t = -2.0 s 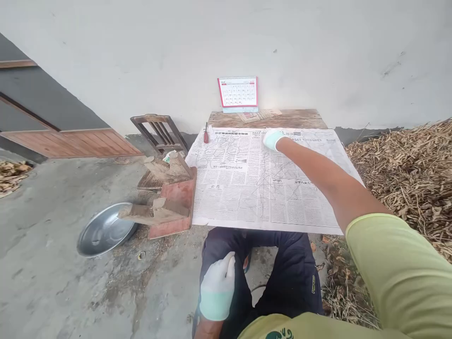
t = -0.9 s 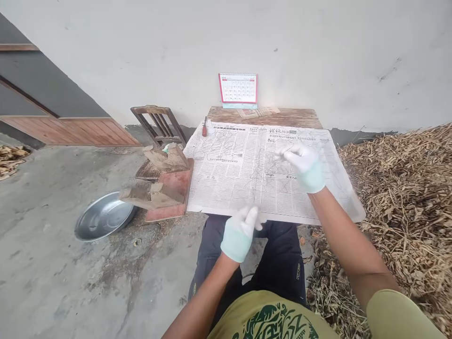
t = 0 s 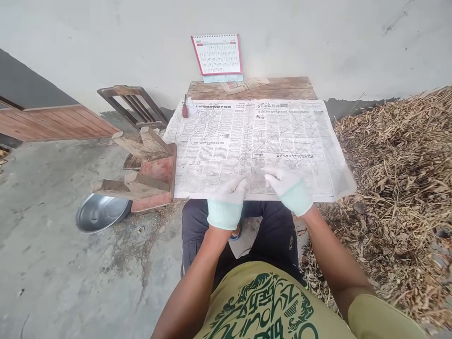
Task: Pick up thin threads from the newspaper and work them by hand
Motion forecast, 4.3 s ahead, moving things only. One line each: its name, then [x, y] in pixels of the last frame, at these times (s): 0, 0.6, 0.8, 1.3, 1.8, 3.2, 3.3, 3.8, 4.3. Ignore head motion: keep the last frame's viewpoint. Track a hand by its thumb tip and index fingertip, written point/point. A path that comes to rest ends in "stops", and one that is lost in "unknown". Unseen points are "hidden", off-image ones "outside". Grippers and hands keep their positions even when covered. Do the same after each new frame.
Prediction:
thin metal wire: [256, 173] [250, 184] [246, 182] [246, 194] [251, 198] [258, 196] [256, 197] [255, 195] [257, 199]
left hand: [245, 181]/[247, 176] [243, 180]/[252, 189] [232, 179]/[249, 197] [227, 179]/[243, 199] [238, 181]/[253, 191] [248, 185]/[260, 194] [249, 186]/[260, 194] [241, 187]/[253, 188] [244, 190]/[253, 193]
right hand: [265, 176]/[257, 172] [257, 183]/[253, 186] [256, 186]/[252, 186] [257, 198]/[264, 215] [263, 196]/[264, 219] [265, 197]/[256, 200] [264, 197]/[257, 202] [271, 195]/[258, 196] [267, 194]/[260, 200]

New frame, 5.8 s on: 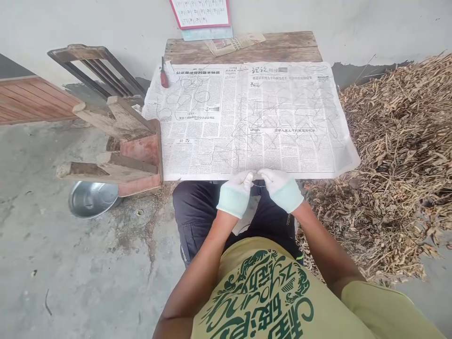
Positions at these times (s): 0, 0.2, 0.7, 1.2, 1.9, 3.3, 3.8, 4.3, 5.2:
thin metal wire: [257, 183] [258, 186] [259, 190] [267, 203] [268, 209] [253, 193] [251, 193] [254, 191] [252, 188]
left hand: [251, 174]/[256, 174] [255, 178]/[256, 184] [254, 191]/[252, 193] [262, 199]/[255, 214] [266, 205]/[259, 220] unknown
right hand: [264, 175]/[257, 176] [262, 176]/[255, 179] [261, 176]/[253, 183] [260, 179]/[257, 190] [256, 181]/[252, 187] [261, 180]/[258, 191] [259, 186]/[263, 196] [261, 181]/[263, 192] [260, 174]/[265, 189]

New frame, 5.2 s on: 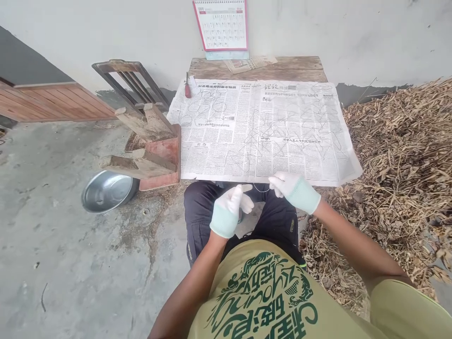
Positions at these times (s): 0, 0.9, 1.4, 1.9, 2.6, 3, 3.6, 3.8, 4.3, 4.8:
thin metal wire: hidden hidden hidden hidden [260, 79] [253, 158] [265, 183] [267, 188] [259, 191] [256, 191]
left hand: [241, 187]/[251, 188] [201, 212]/[203, 209] [201, 213]/[204, 210] [201, 212]/[205, 209] [204, 208]/[208, 206] [243, 167]/[257, 186] [260, 178]/[262, 190] [258, 182]/[261, 189] [246, 182]/[249, 179] [246, 177]/[252, 191]

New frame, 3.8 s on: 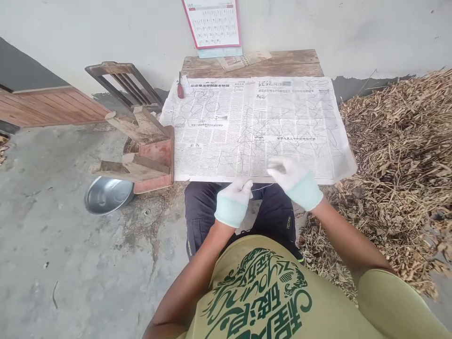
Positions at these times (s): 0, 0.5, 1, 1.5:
thin metal wire: [260, 187] [251, 191] [248, 191] [254, 198]
left hand: [250, 181]/[254, 189] [238, 182]/[243, 179] [237, 177]/[244, 191] [245, 190]/[251, 190]
right hand: [270, 169]/[267, 162] [264, 176]/[266, 191] [263, 178]/[267, 197] [262, 178]/[268, 199]

